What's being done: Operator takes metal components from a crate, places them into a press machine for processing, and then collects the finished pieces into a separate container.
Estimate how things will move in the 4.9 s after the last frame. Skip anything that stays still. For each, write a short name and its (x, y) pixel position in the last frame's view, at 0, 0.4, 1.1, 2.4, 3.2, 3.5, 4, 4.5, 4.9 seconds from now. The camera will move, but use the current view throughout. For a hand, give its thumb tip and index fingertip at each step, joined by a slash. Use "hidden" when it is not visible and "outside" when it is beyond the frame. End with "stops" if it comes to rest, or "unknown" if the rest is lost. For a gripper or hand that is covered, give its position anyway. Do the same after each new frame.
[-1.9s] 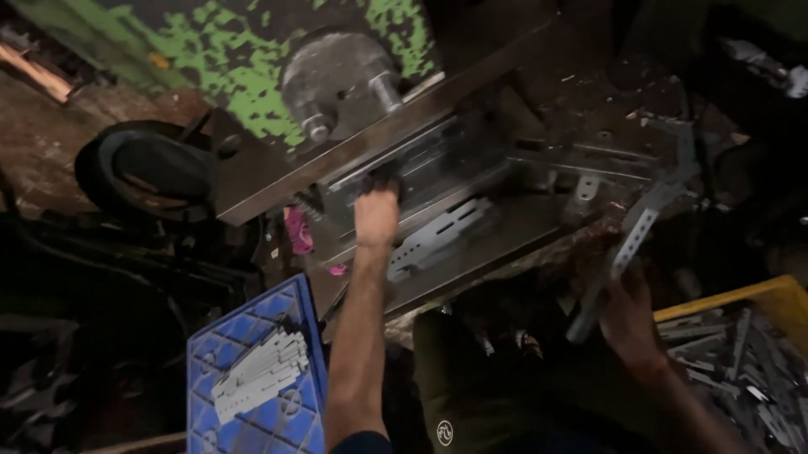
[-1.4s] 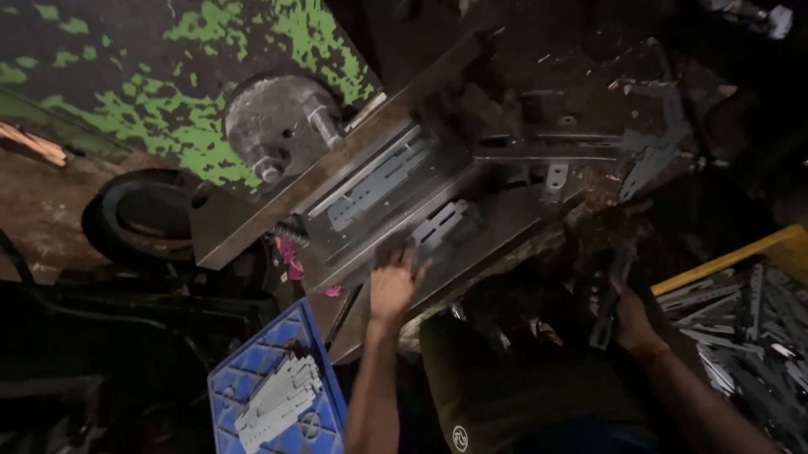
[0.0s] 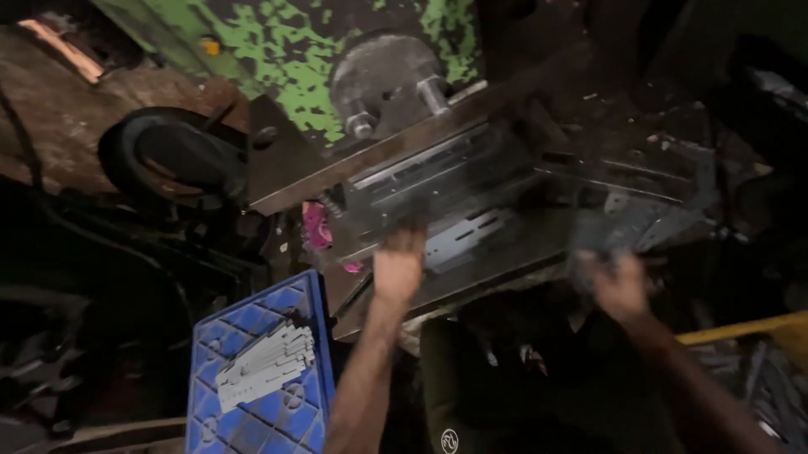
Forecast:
perforated grey metal strip: (593, 246) (638, 322) (641, 289) (660, 326) (610, 279) (512, 257) (443, 233) outside hidden
perforated grey metal strip: (593, 242) (646, 326) (652, 292) hidden hidden hidden hidden hidden hidden
perforated grey metal strip: (423, 224) (423, 173) (430, 199) hidden hidden hidden hidden hidden hidden
perforated grey metal strip: hidden hidden (462, 241) (428, 176) hidden hidden (436, 210) hidden hidden
left hand: (416, 249)/(419, 224) (426, 201)/(425, 181) (432, 263)/(439, 243) (423, 197)/(429, 180) (458, 258)/(444, 244) (456, 259)/(445, 248) (460, 264)/(449, 254) (475, 281)/(471, 271) (443, 278)/(441, 263)
right hand: (577, 258)/(576, 247) (629, 334)/(621, 314) (619, 296)/(616, 280) (662, 327)/(641, 315) (584, 298)/(609, 302) (530, 252)/(525, 226) (466, 236)/(460, 219) outside outside

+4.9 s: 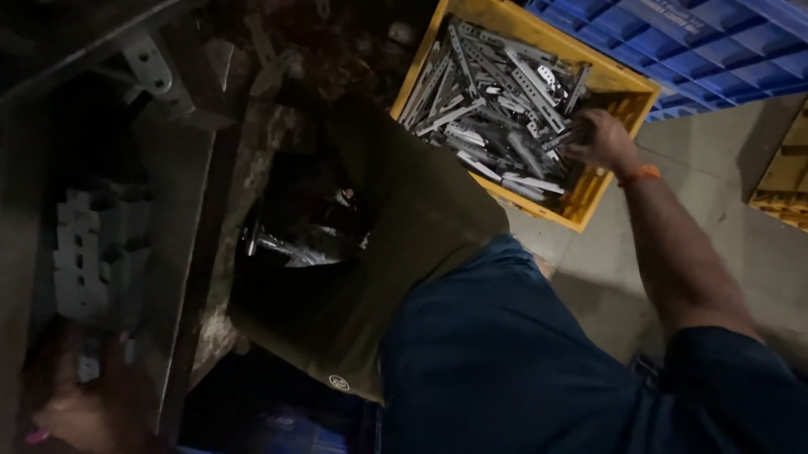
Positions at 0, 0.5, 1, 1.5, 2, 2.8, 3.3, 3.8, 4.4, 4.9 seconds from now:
perforated grey metal strip: hidden hidden outside outside outside (7, 377) (345, 180) (358, 173) (144, 281) (34, 388)
perforated grey metal strip: hidden hidden hidden hidden (109, 310) (108, 376) outside outside outside (7, 337)
perforated grey metal strip: hidden hidden hidden hidden hidden hidden hidden hidden (94, 341) (108, 376)
left hand: (121, 368)/(92, 365) (167, 392)/(144, 393) outside (129, 389)/(100, 385) (115, 387)/(116, 385) (139, 423)/(112, 404) outside (132, 380)/(135, 382) (150, 373)/(141, 373) (158, 390)/(143, 370)
right hand: (561, 155)/(570, 117) (358, 196)/(337, 162) (325, 233)/(306, 210) (335, 235)/(320, 217) (313, 222)/(296, 206) (8, 410)/outside (335, 169)/(325, 177) (343, 165)/(335, 176) (144, 287)/(90, 291) (14, 392)/outside

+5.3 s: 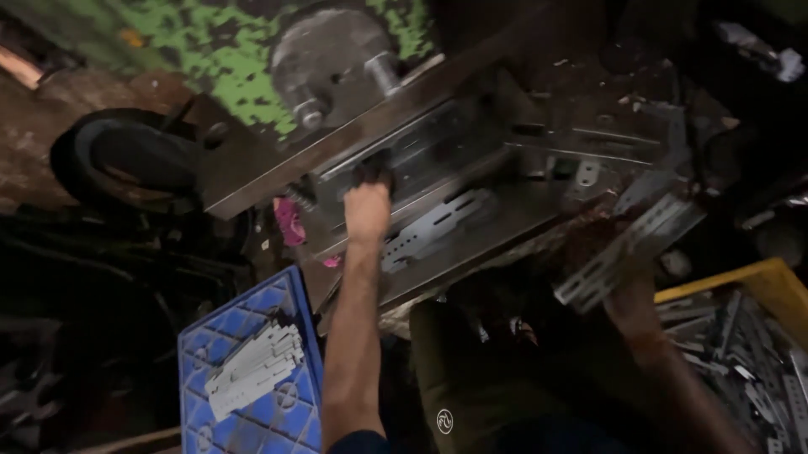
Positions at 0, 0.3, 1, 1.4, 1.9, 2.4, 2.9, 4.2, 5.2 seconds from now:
perforated grey metal strip: (627, 252) (610, 274) (610, 206) (421, 215) (456, 223) (611, 304) (589, 307) (578, 264) hidden
perforated grey metal strip: (635, 255) (616, 277) hidden hidden hidden hidden hidden hidden hidden
perforated grey metal strip: (394, 161) (393, 153) hidden hidden (449, 218) hidden hidden hidden hidden
perforated grey metal strip: hidden hidden (434, 221) (411, 236) (391, 232) (389, 161) (389, 173) hidden hidden
left hand: (382, 194)/(382, 168) (411, 198)/(402, 177) (401, 244)/(403, 245) (411, 261)/(412, 263) (388, 253)/(391, 236) (401, 185)/(396, 163) (434, 246)/(417, 231) (410, 251)/(396, 238) (376, 261)/(382, 244)
right hand: (631, 248)/(615, 241) (612, 270)/(594, 267) (584, 237)/(596, 230) (451, 212)/(441, 191) (477, 237)/(472, 204) (620, 293)/(600, 289) (587, 306)/(576, 300) (575, 291)/(592, 269) (588, 304)/(607, 289)

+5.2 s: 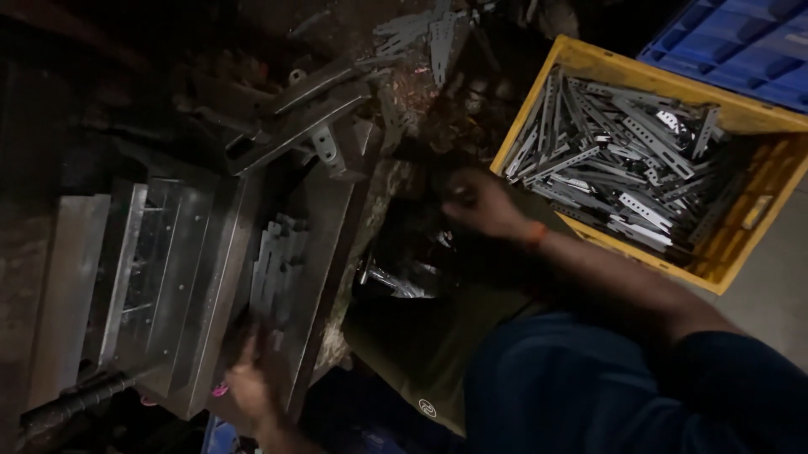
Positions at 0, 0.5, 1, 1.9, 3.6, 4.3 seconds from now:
perforated grey metal strip: hidden (230, 316) (157, 278) hidden (409, 129) (195, 332)
perforated grey metal strip: hidden hidden hidden (273, 272) (193, 273) (170, 258)
perforated grey metal strip: hidden hidden hidden hidden (261, 292) (251, 319)
left hand: (253, 337)/(244, 319) (241, 346)/(215, 331) (205, 306)/(187, 291) (273, 318)/(275, 311) (270, 318)/(263, 305) (287, 310)/(285, 297)
right hand: (449, 208)/(455, 179) (436, 234)/(429, 212) (440, 233)/(440, 212) (292, 271)/(273, 253) (411, 171)/(407, 157) (186, 300)/(143, 300)

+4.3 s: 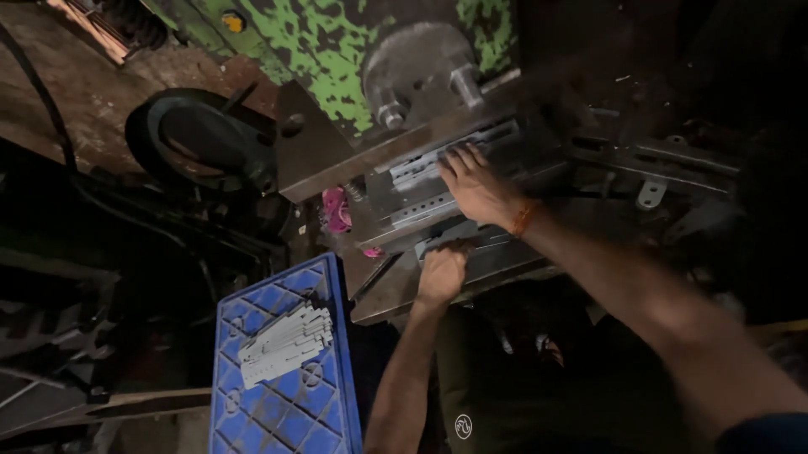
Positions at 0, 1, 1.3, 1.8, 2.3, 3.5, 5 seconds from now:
perforated grey metal strip: (436, 208) (627, 312) (642, 312) (550, 232) (438, 216) (622, 287) (741, 400)
perforated grey metal strip: (448, 158) (631, 317) (649, 316) hidden hidden hidden hidden
perforated grey metal strip: (461, 237) (450, 159) (450, 159) (445, 177) (440, 195) hidden hidden
perforated grey metal strip: hidden hidden (474, 230) (470, 233) (451, 241) (474, 202) (474, 202)
left hand: (464, 258)/(469, 249) (466, 243)/(458, 222) (448, 245)/(448, 236) (455, 250)/(455, 254) (449, 269)/(450, 264) (467, 213)/(461, 200) (493, 255)/(486, 244)
right hand: (456, 187)/(442, 163) (624, 314)/(613, 298) (649, 309)/(631, 303) (579, 234)/(575, 213) (475, 214)/(466, 200) (605, 280)/(599, 280) (768, 446)/(782, 429)

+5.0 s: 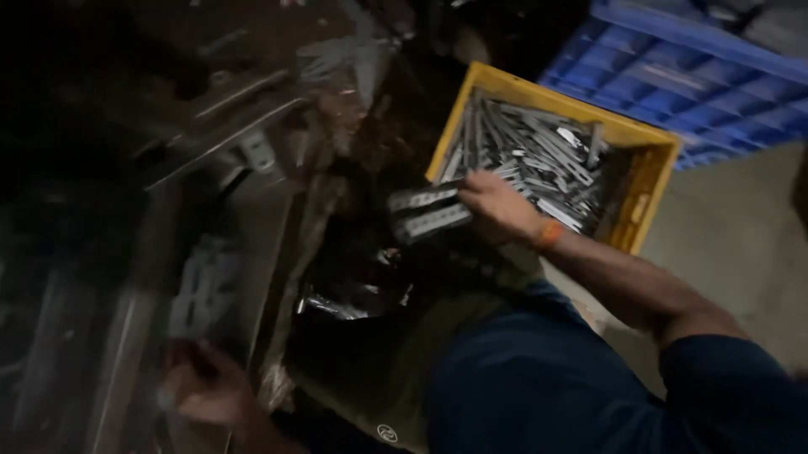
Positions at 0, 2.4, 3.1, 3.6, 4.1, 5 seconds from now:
perforated grey metal strip: (202, 303) (167, 322) outside outside (49, 347) (221, 312)
left hand: (198, 346)/(177, 349) (152, 401)/(156, 404) (1, 418)/outside unknown
right hand: (466, 220)/(459, 203) (340, 243)/(331, 228) (340, 254)/(331, 237) (318, 223)/(311, 208) (226, 247)/(206, 226) (232, 349)/(209, 329)

